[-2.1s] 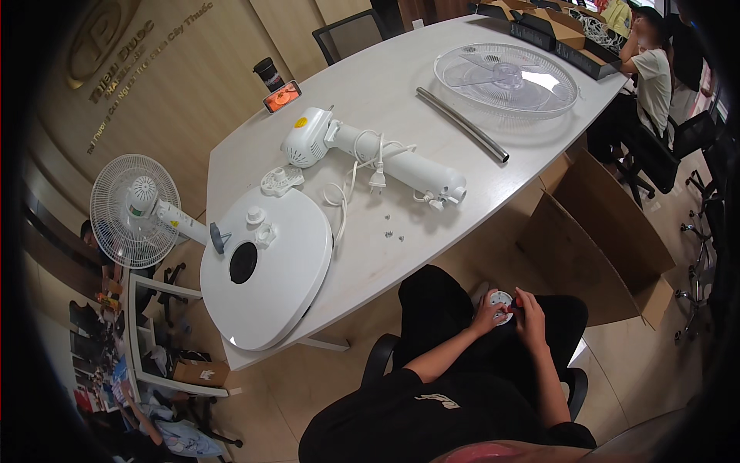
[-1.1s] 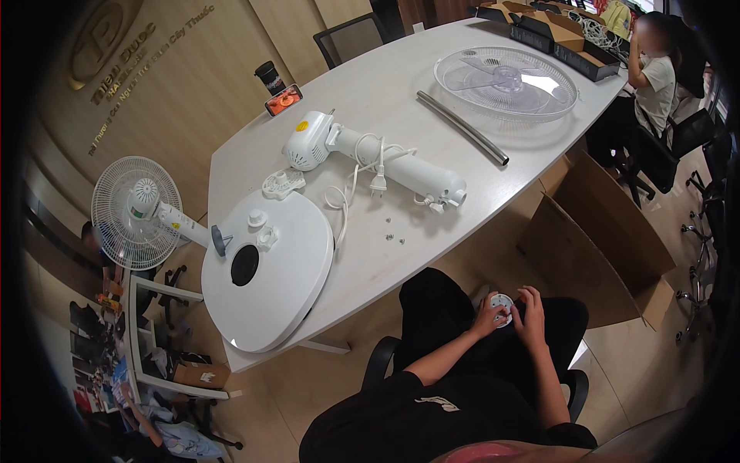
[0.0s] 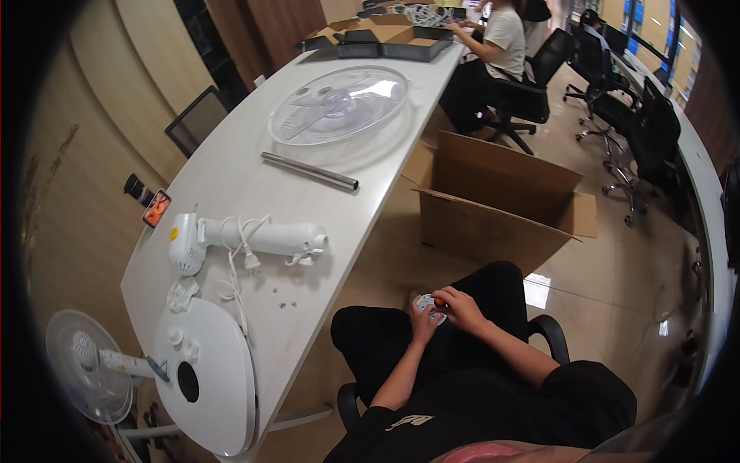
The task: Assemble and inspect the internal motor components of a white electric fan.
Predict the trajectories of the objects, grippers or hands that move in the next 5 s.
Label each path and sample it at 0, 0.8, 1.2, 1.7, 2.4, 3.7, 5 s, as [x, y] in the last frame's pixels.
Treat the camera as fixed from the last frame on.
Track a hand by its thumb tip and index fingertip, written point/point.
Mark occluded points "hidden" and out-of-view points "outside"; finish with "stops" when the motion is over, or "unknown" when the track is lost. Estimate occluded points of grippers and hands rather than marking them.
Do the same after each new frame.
orange and blue screwdriver: [439, 304] [453, 289] [447, 296] [441, 297] [434, 298] [436, 307] [426, 306]
left hand: [441, 315]/[435, 310] [435, 312]/[424, 300] [434, 314]/[426, 310] [431, 313]/[426, 310] [431, 314]/[426, 311] [438, 312]/[434, 309] [434, 310]/[426, 306]
right hand: [441, 311]/[435, 296] [451, 297]/[453, 280] [448, 300]/[449, 285] [438, 303]/[439, 287] [435, 303]/[432, 286] [439, 310]/[434, 298] [427, 311]/[423, 303]

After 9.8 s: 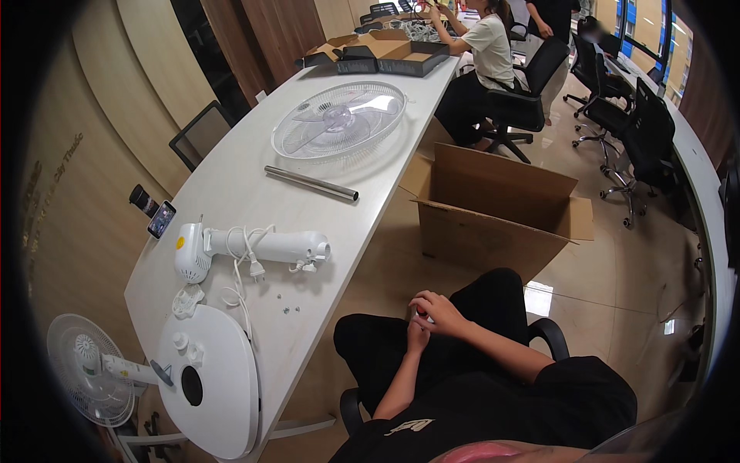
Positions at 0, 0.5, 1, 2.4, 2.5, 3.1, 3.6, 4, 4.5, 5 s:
white fan stand column: [422, 319] [421, 320] [422, 321] [424, 324] [423, 322] [423, 321] [427, 318] [428, 318] [426, 303] [428, 276]
orange and blue screwdriver: [422, 310] [422, 312] [424, 309] [421, 308] [421, 310] [426, 312] [427, 312] [427, 303] [442, 274] [477, 272]
left hand: [429, 319]/[424, 313] [428, 320]/[423, 314] [429, 320]/[422, 316] [428, 319]/[422, 312] [429, 320]/[424, 314] [427, 320]/[424, 311] [426, 317]/[419, 304] [428, 316]/[424, 305] [422, 308]/[419, 291] [376, 279]/[379, 253]
right hand: [416, 320]/[412, 303] [416, 315]/[413, 299] [417, 311]/[415, 296] [418, 313]/[417, 299] [415, 317]/[414, 301] [418, 323]/[419, 308] [421, 321]/[420, 308] [421, 315]/[431, 301] [416, 278]/[432, 278] [457, 293]/[453, 258]

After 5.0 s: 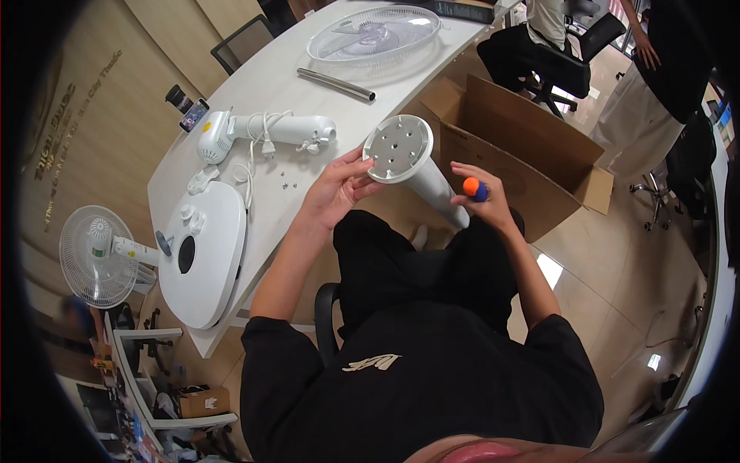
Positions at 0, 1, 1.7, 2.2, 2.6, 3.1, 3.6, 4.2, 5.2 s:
white fan stand column: [423, 176] [338, 92] [321, 82] [326, 86] [328, 84] [329, 88] [330, 89] [317, 97] [221, 116]
orange and blue screwdriver: [475, 190] [369, 88] [352, 81] [361, 85] [365, 82] [368, 86] [353, 86] [304, 81] [227, 151]
left hand: [367, 159]/[379, 142] [208, 108]/[207, 108] [211, 142]/[199, 131] [216, 130]/[200, 126] [216, 130]/[199, 125] [215, 133]/[200, 126] [218, 88]/[213, 90] [276, 177]/[272, 175] [226, 227]/[223, 228]
right hand: [451, 206]/[454, 170] [363, 119]/[379, 116] [334, 97]/[345, 105] [339, 96]/[350, 106] [342, 92]/[354, 102] [344, 95]/[360, 105] [341, 108]/[361, 115] [311, 101]/[333, 93] [259, 167]/[259, 148]

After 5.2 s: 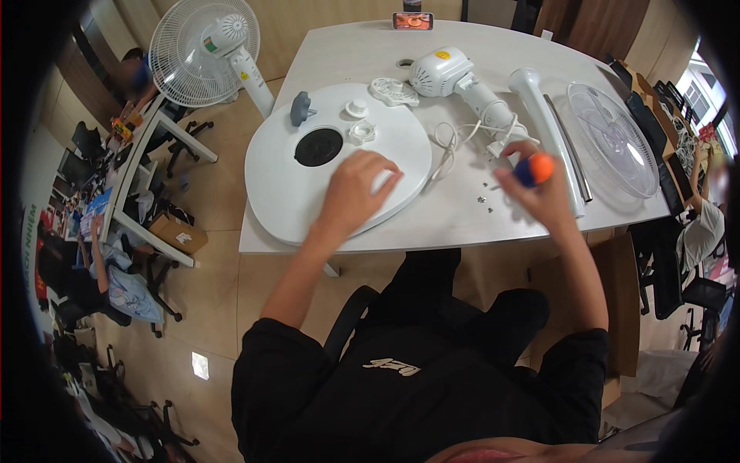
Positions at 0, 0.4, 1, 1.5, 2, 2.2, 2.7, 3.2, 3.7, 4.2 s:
orange and blue screwdriver: [532, 171] [440, 156] [431, 130] [435, 136] stops
white fan motor assembly with neck and cord: [483, 104] [483, 104] [483, 104] [492, 111] [497, 116] [512, 120] [650, 175] [556, 355] [535, 329] [520, 337]
left hand: [396, 175]/[390, 172] [403, 248]/[400, 232] [357, 376]/[412, 271] [478, 201]/[479, 181] [453, 185]/[457, 150] [466, 123]/[429, 98] outside [458, 367]/[515, 287] [469, 335]/[515, 294] [461, 340]/[505, 306]
right hand: [495, 176]/[509, 160] [446, 154]/[433, 141] [442, 133]/[421, 116] [483, 124]/[498, 107] [490, 122]/[498, 114] [508, 130]/[512, 121] [628, 183]/[631, 133] [558, 363]/[580, 341] [526, 343]/[545, 323] [501, 351]/[528, 323]

